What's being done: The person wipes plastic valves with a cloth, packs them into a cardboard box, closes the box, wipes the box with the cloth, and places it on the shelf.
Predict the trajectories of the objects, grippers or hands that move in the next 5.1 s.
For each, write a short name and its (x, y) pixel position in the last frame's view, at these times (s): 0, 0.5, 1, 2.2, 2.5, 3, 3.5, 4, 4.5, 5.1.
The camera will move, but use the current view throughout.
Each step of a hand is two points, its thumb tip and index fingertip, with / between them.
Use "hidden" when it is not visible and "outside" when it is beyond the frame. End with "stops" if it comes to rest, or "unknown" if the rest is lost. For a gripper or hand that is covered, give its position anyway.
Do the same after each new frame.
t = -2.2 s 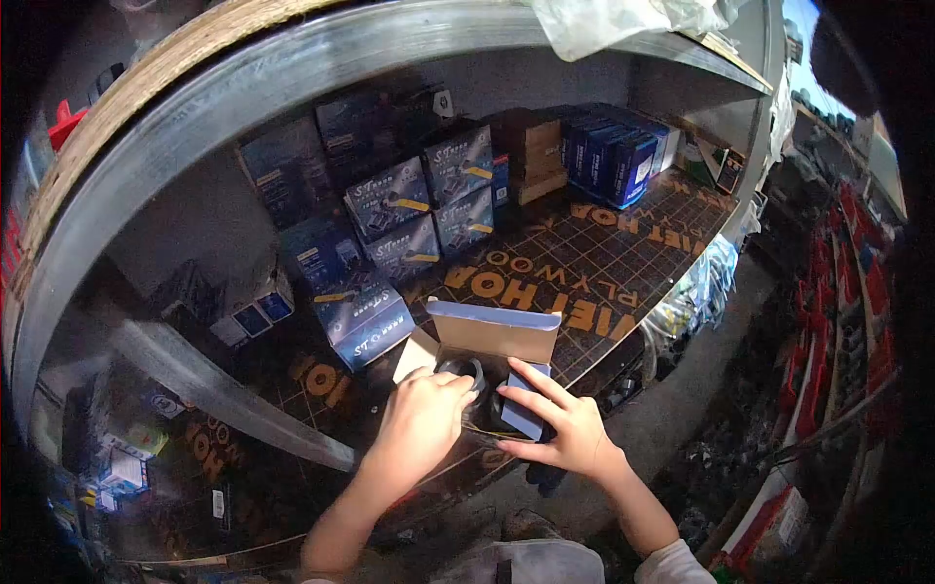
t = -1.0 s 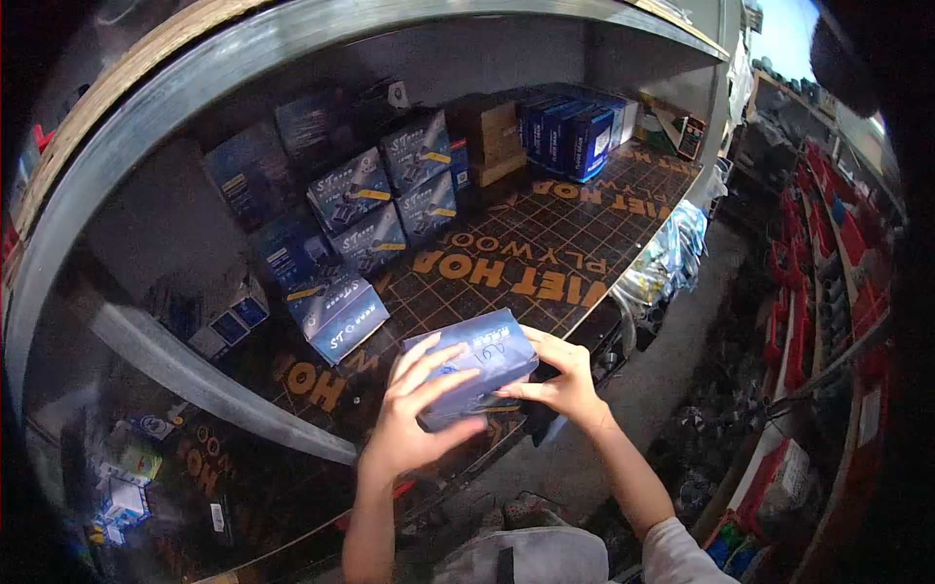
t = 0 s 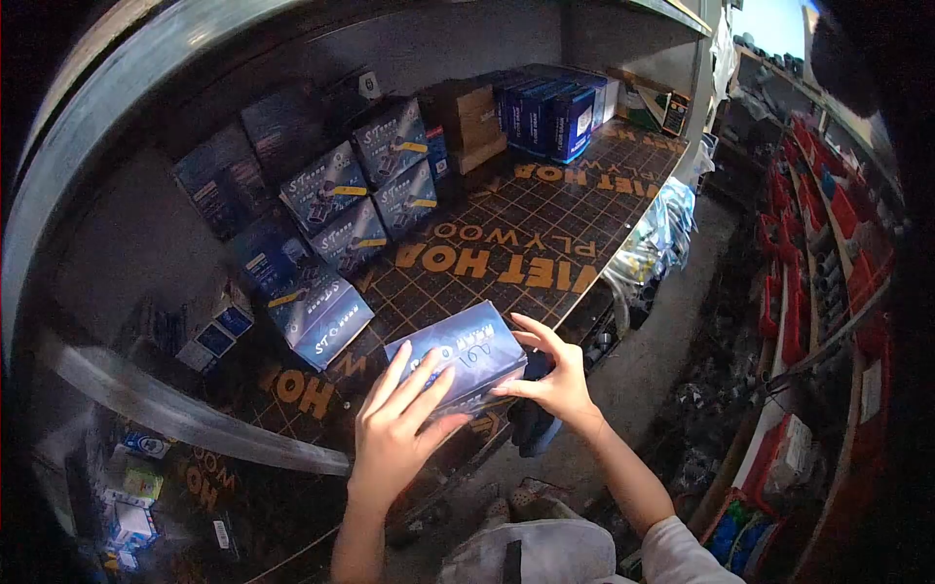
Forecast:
blue cardboard valve box: (459, 362) (433, 375) (455, 334) (452, 346) (450, 362) (455, 425) (475, 396) (512, 402) (467, 266) (406, 241)
blue cloth: (533, 423) (570, 361) (511, 367) (510, 371) (491, 322) (530, 407) (578, 388) (595, 415) (565, 415) (576, 408)
left hand: (459, 415)/(450, 375) (462, 406)/(442, 392) (453, 403)/(417, 356) (440, 395)/(399, 356) (470, 401)/(399, 359) (476, 458)/(400, 420) (401, 436)/(427, 394) (458, 447)/(471, 408) (475, 268)/(424, 248) (401, 249)/(363, 221)
right hand: (494, 388)/(513, 319) (456, 283)/(460, 272) (413, 397)/(394, 343) (417, 428)/(392, 391) (495, 353)/(485, 317) (539, 396)/(520, 356) (549, 418)/(525, 377) (584, 410)/(563, 396) (589, 394)/(563, 364) (595, 383)/(568, 365)

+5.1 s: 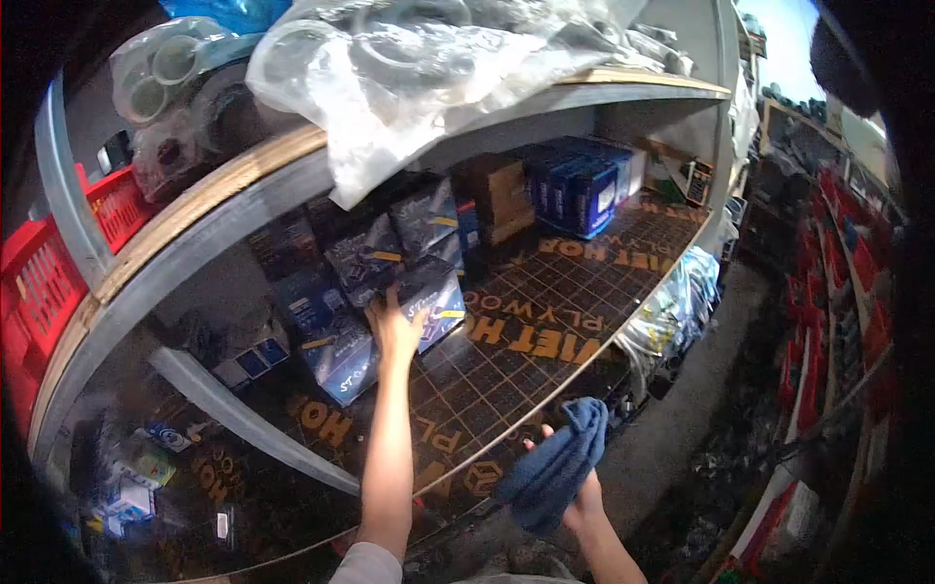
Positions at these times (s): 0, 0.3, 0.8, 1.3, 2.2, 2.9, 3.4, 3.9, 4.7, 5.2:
blue cardboard valve box: (340, 362) (340, 362) (366, 355) (362, 384) (369, 389) (414, 385) (417, 390) (425, 385) (396, 387) (405, 378)
blue cloth: (555, 464) (552, 468) (525, 461) (479, 372) (461, 402) (486, 432) (495, 413) (409, 391) (431, 352) (433, 357)
left hand: (425, 311)/(394, 284) (386, 322)/(356, 301) (402, 399)/(355, 348) (439, 456)/(409, 417) (423, 427)/(385, 402) (463, 410)/(419, 374) (481, 422)/(434, 387) (450, 432)/(436, 395) (240, 495)/(307, 513) (371, 504)/(366, 518)
right hand: (576, 444)/(556, 427) (584, 433)/(560, 422) (546, 434)/(515, 429) (483, 363)/(480, 345) (441, 358)/(440, 369) (480, 379)/(470, 362) (479, 380)/(476, 357) (432, 438)/(405, 408) (437, 395)/(427, 364) (440, 403)/(427, 374)

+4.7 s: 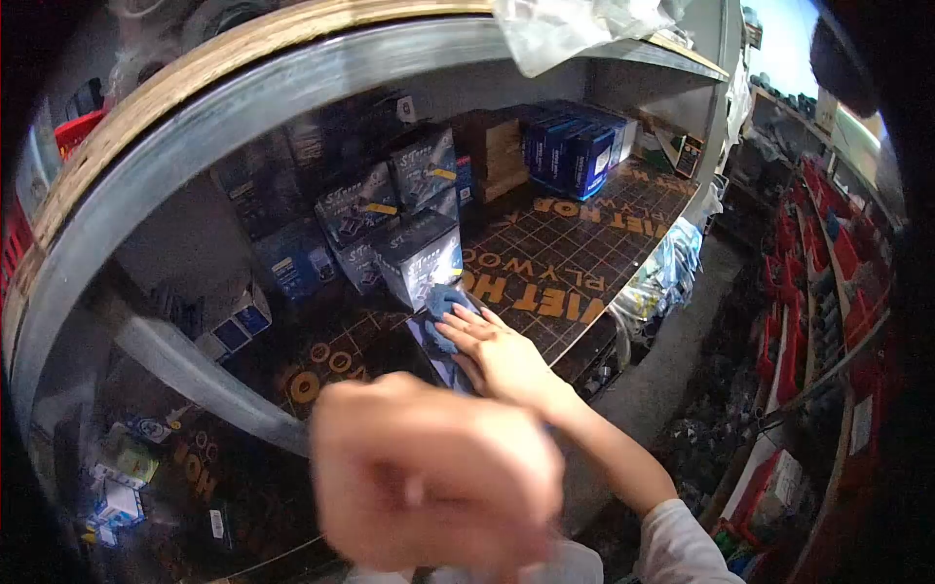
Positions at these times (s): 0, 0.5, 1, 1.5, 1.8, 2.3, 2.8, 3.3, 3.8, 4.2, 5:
blue cardboard valve box: (443, 350) (455, 348) (444, 358) (466, 351) (469, 348) (479, 353) (494, 350) (490, 350) (473, 354) (478, 362) (512, 371)
blue cloth: (450, 311) (457, 313) (461, 296) (532, 417) (520, 324) (535, 369) (535, 378) (528, 386) (581, 406) stops
left hand: (348, 574)/(439, 553) (395, 489)/(389, 504) (490, 396)/(412, 318) (493, 400)/(428, 324) (494, 398)/(434, 326) (493, 402)/(442, 329) (503, 409)/(467, 335) (504, 407)/(462, 357) (464, 395)/(444, 364) (476, 398)/(449, 348) (439, 351)/(441, 318)
right hand: (458, 358)/(445, 324) (464, 367)/(448, 335) (446, 349)/(438, 313) (476, 327)/(465, 297) (502, 358)/(511, 338) (532, 373)/(534, 364) (535, 400)/(522, 376) (529, 401)/(512, 375) (490, 407)/(519, 329) (476, 434)/(521, 323) (524, 440)/(567, 341)

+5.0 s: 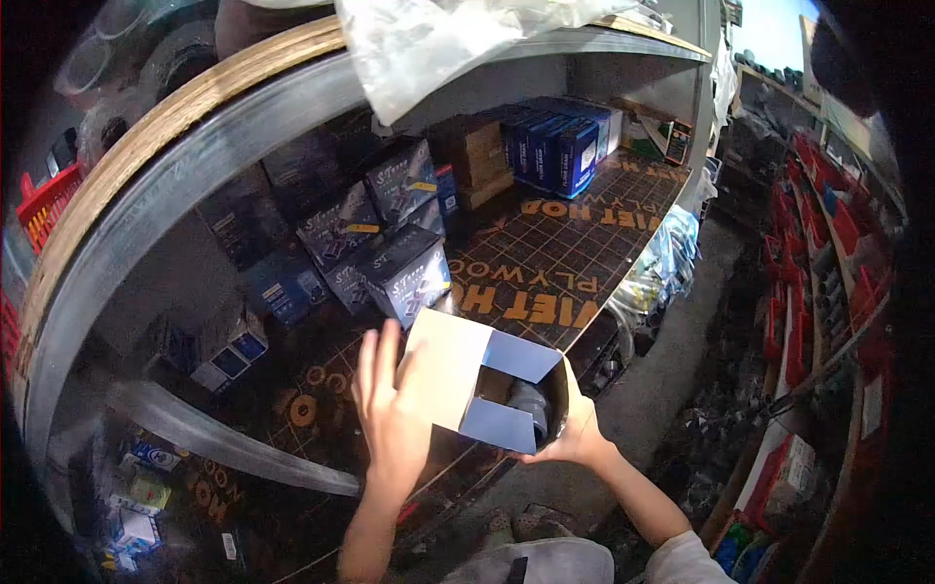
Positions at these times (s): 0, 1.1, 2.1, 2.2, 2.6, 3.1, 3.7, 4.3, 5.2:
blue cardboard valve box: (494, 391) (469, 387) (525, 305) stops
blue cloth: (566, 424) (566, 424) (566, 424) (566, 424) (554, 450) (480, 480) (454, 360) (503, 422) (527, 472)
gray plastic valve with yellow handle: (529, 404) (494, 398) (452, 382) (451, 378) (454, 371) (454, 371) (468, 394) (525, 469) (548, 511)
left hand: (420, 374)/(419, 342) (455, 405)/(458, 398) (430, 371)/(424, 395) (433, 367)/(428, 392) (432, 349)/(422, 368) (451, 467)/(443, 499) (458, 374)/(440, 352) (526, 447)/(511, 416) (508, 503)/(517, 475)
right hand: (517, 454)/(555, 352) (512, 444)/(528, 329) (521, 378)/(580, 307) (530, 375)/(581, 325) (575, 384)/(574, 377) (526, 394)/(512, 382) (457, 415)/(459, 360) (514, 494)/(513, 449) (565, 536)/(535, 526)

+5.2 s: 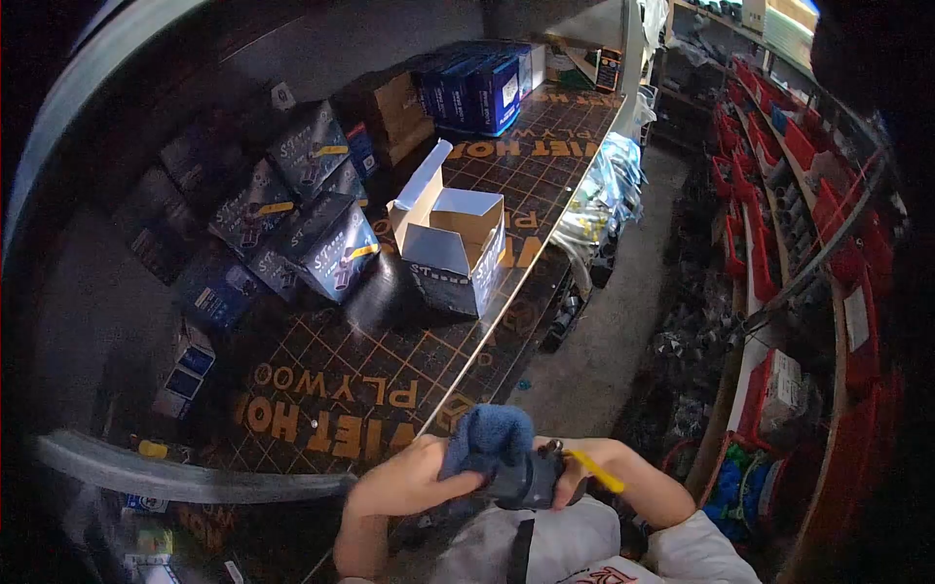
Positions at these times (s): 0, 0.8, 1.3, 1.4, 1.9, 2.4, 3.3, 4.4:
blue cloth: (486, 442) (506, 508) (527, 467) (524, 466) (448, 419) (532, 456) (511, 467) (410, 455)
gray plastic valve with yellow handle: (526, 476) (525, 446) (553, 407) (562, 402) (548, 466) (557, 490) (549, 448) (530, 453)
left hand: (477, 477)/(482, 442) (523, 467)/(515, 429) (511, 467)/(498, 430) (510, 480)/(510, 430) (407, 422)/(461, 375) (513, 500)/(545, 444) (509, 464)/(518, 432) (384, 455)/(397, 422)
right hand: (551, 500)/(517, 494) (545, 426)/(514, 429) (524, 445)/(520, 405) (537, 442)/(529, 404) (580, 508)/(520, 477) (573, 521)/(541, 495) (572, 448)/(563, 401) (537, 495)/(519, 445)

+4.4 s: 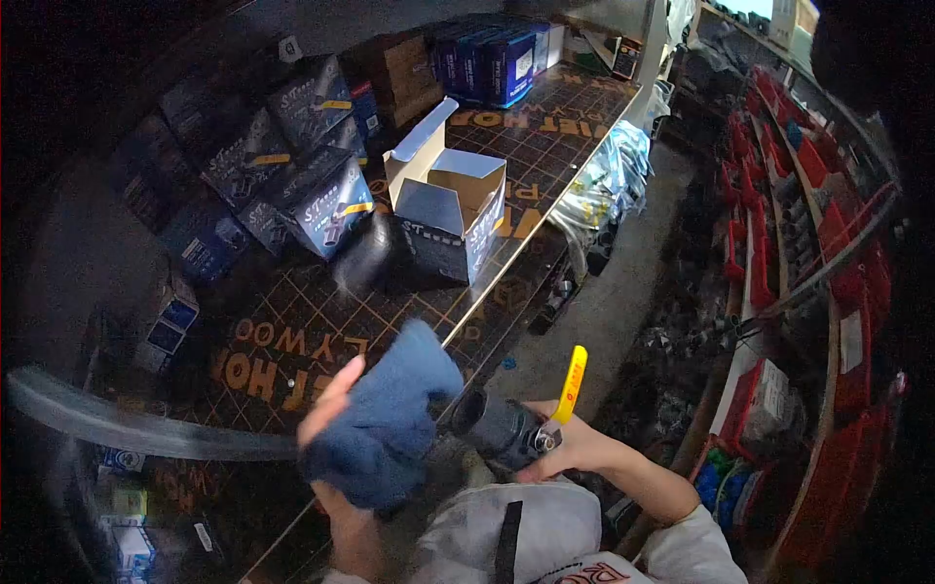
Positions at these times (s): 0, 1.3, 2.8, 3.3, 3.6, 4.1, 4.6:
blue cloth: (383, 420) (498, 402) (492, 448) (477, 412) (416, 391) (326, 310) (326, 310)
gray plastic valve with yellow handle: (511, 431) (484, 436) (501, 409) (496, 381) (521, 379) (550, 220) (531, 192)
left hand: (353, 417)/(371, 383) (491, 443)/(472, 397) (504, 449)/(476, 369) (509, 418)/(457, 339) (403, 357)/(386, 334) (359, 317)/(316, 285) (416, 430)/(479, 219)
right hand: (515, 476)/(500, 421) (486, 461)/(488, 418) (542, 443)/(478, 414) (508, 433)/(485, 398) (497, 430)/(519, 369) (514, 245)/(541, 212) (494, 218)/(529, 190)

